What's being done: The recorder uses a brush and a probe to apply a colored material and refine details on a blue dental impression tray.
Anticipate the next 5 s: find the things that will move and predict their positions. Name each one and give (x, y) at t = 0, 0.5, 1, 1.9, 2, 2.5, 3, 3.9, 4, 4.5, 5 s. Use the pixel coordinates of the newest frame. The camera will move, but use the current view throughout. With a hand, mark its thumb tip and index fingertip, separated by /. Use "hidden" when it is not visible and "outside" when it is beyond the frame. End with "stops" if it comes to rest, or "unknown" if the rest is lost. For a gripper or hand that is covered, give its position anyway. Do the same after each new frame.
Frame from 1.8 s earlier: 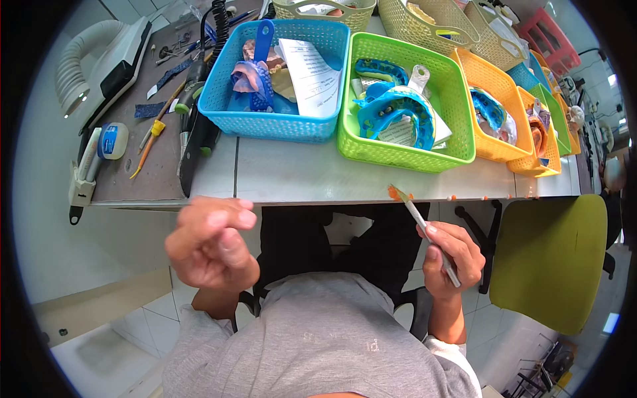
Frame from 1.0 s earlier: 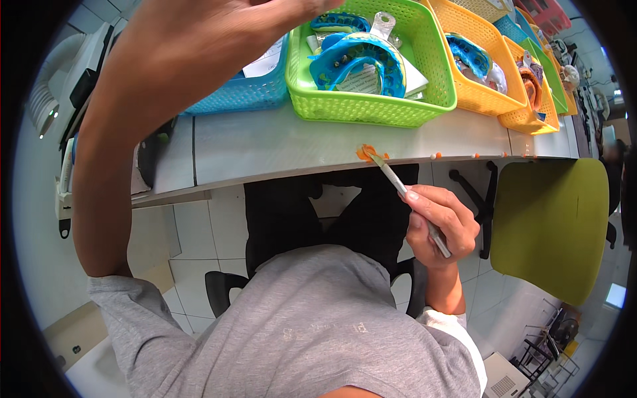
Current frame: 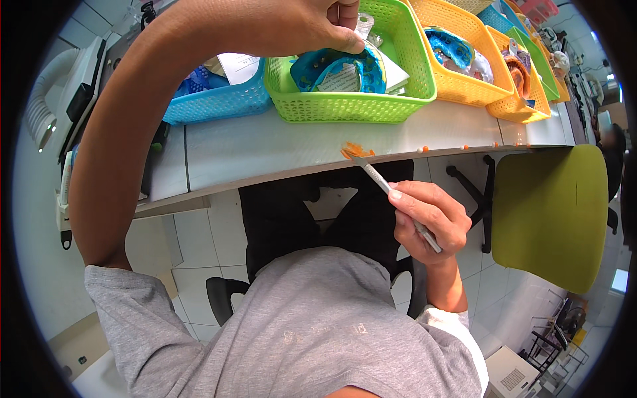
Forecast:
blue dental impression in metal tray: (343, 62) (353, 22) (148, 52) (303, 236) (302, 233) (298, 232) stops
silver-handled craft knife: (397, 199) (406, 197) (398, 200) (402, 197) (411, 205) (417, 188) (409, 189) (407, 189) (398, 192) (390, 196) (383, 198)
left hand: (369, 39)/(334, 27) outside/(343, 1) unknown
right hand: (397, 203)/(396, 192) (402, 202)/(403, 189) (402, 201)/(401, 191) (402, 204)/(404, 190) (417, 215)/(416, 198) (440, 186)/(422, 178) (434, 185)/(410, 181) (435, 184)/(409, 179) (434, 189)/(405, 182) (384, 216)/(390, 192) (378, 207)/(377, 197)

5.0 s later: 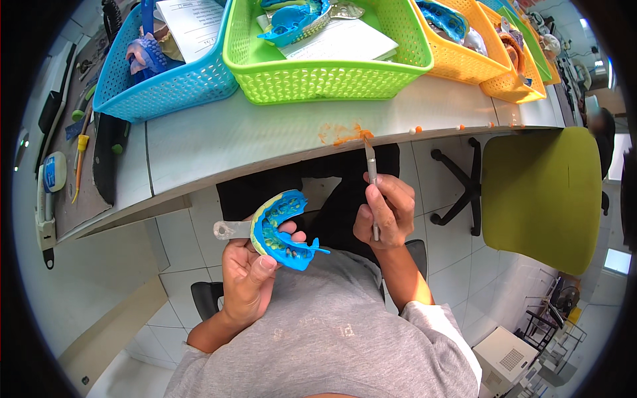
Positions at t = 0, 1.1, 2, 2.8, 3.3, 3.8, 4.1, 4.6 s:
blue dental impression in metal tray: (277, 230) (270, 229) (253, 217) (260, 208) (265, 214) (265, 215) (263, 214) (258, 214)
silver-handled craft knife: (373, 186) (417, 192) (434, 181) (373, 266) (359, 268) (355, 270) (355, 270) (341, 274)
left hand: (272, 258)/(271, 212) (265, 262)/(269, 212) (253, 255)/(252, 200) (285, 255)/(232, 188) (296, 269)/(240, 197) (296, 270)/(237, 198) (294, 270)/(237, 197) (287, 268)/(233, 199)
right hand: (367, 196)/(367, 185) (424, 195)/(428, 190) (462, 209)/(441, 178) (373, 283)/(398, 267) (352, 272)/(368, 265) (349, 273)/(363, 263) (352, 273)/(366, 271) (345, 281)/(357, 275)

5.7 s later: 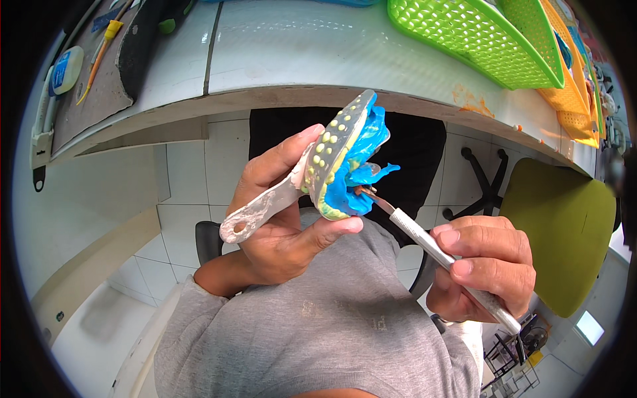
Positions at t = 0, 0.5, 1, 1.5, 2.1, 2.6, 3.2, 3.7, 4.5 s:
left hand: (353, 236)/(311, 133) (350, 233)/(299, 134) (350, 234)/(303, 133) (353, 238)/(311, 134) (354, 240)/(316, 130) (356, 237)/(316, 129) (351, 236)/(307, 126) (350, 240)/(311, 129) (350, 232)/(299, 117)
right hand: (420, 261)/(462, 257) (439, 264)/(470, 257) (443, 257)/(472, 250) (430, 261)/(466, 254) (417, 265)/(457, 259) (419, 266)/(458, 260) (413, 267)/(450, 259) (416, 270)/(456, 258) (424, 262)/(472, 246)

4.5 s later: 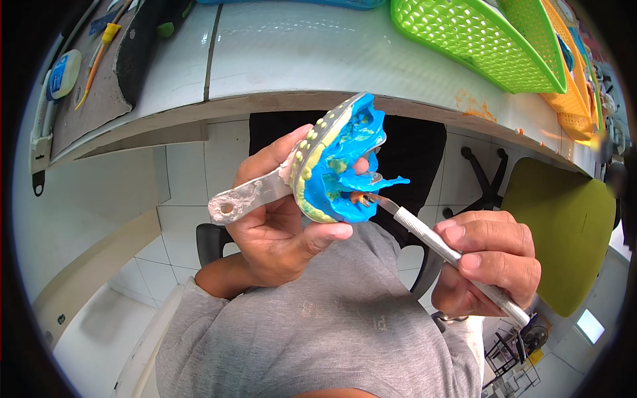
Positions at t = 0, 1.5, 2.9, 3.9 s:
blue dental impression in metal tray: (333, 167) (330, 160) (346, 173) (386, 172)
silver-handled craft knife: (451, 256) (478, 208) (529, 192) (529, 181)
left hand: (352, 238)/(301, 123) (293, 214)/(322, 121) (334, 218)/(310, 134) (401, 213)/(392, 152)
right hand: (426, 268)/(472, 253) (491, 214)/(483, 185) (537, 193)/(534, 186) (529, 182)/(539, 169)

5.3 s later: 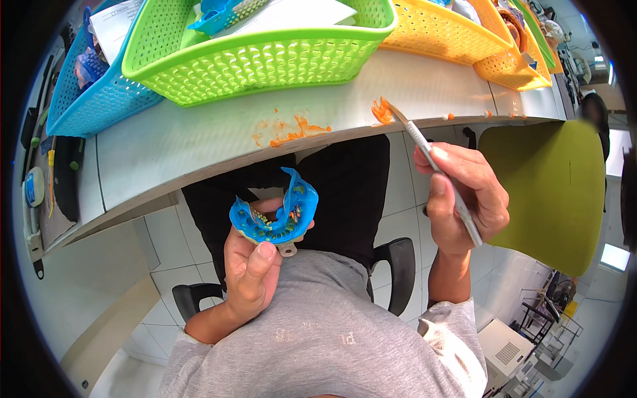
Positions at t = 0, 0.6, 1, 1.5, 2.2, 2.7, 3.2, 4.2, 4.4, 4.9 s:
blue dental impression in metal tray: (275, 219) (270, 220) (267, 220) (264, 221) (266, 221) (269, 221) (268, 222) (264, 223) stops
silver-handled craft knife: (440, 169) (436, 174) (430, 175) (433, 171) (435, 175) (439, 174) (436, 175) (443, 165) (448, 170) (391, 188)
right hand: (440, 171)/(441, 153) (425, 177)/(434, 165) (421, 177)/(430, 169) (425, 175)/(436, 161) (419, 175)/(430, 167) (424, 173)/(435, 163) (423, 174)/(434, 166) (457, 153)/(441, 149) (464, 167)/(449, 151) (379, 207)/(393, 189)

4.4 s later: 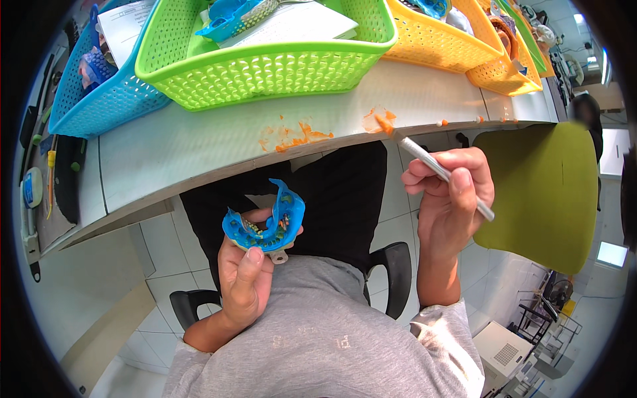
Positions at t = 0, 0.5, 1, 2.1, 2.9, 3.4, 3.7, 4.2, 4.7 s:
blue dental impression in metal tray: (265, 227) (263, 227) (265, 227) (271, 233) (271, 238) (270, 230) (277, 229) stops
silver-handled craft knife: (443, 172) (389, 191) (437, 186) (433, 247) (397, 269) (389, 261) (385, 256) (379, 252) (363, 256)
left hand: (257, 250)/(266, 210) (257, 252)/(263, 207) (273, 255)/(265, 206) (284, 259)/(265, 203) (277, 264)/(271, 212) (294, 252)/(279, 211) (300, 250)/(285, 207) stops
right hand: (458, 170)/(443, 155) (377, 209)/(391, 192) (449, 185)/(445, 178) (456, 287)/(446, 234) (386, 273)/(412, 258) (378, 266)/(397, 251) (375, 255)/(387, 246) (366, 251)/(379, 242) (346, 254)/(367, 240)

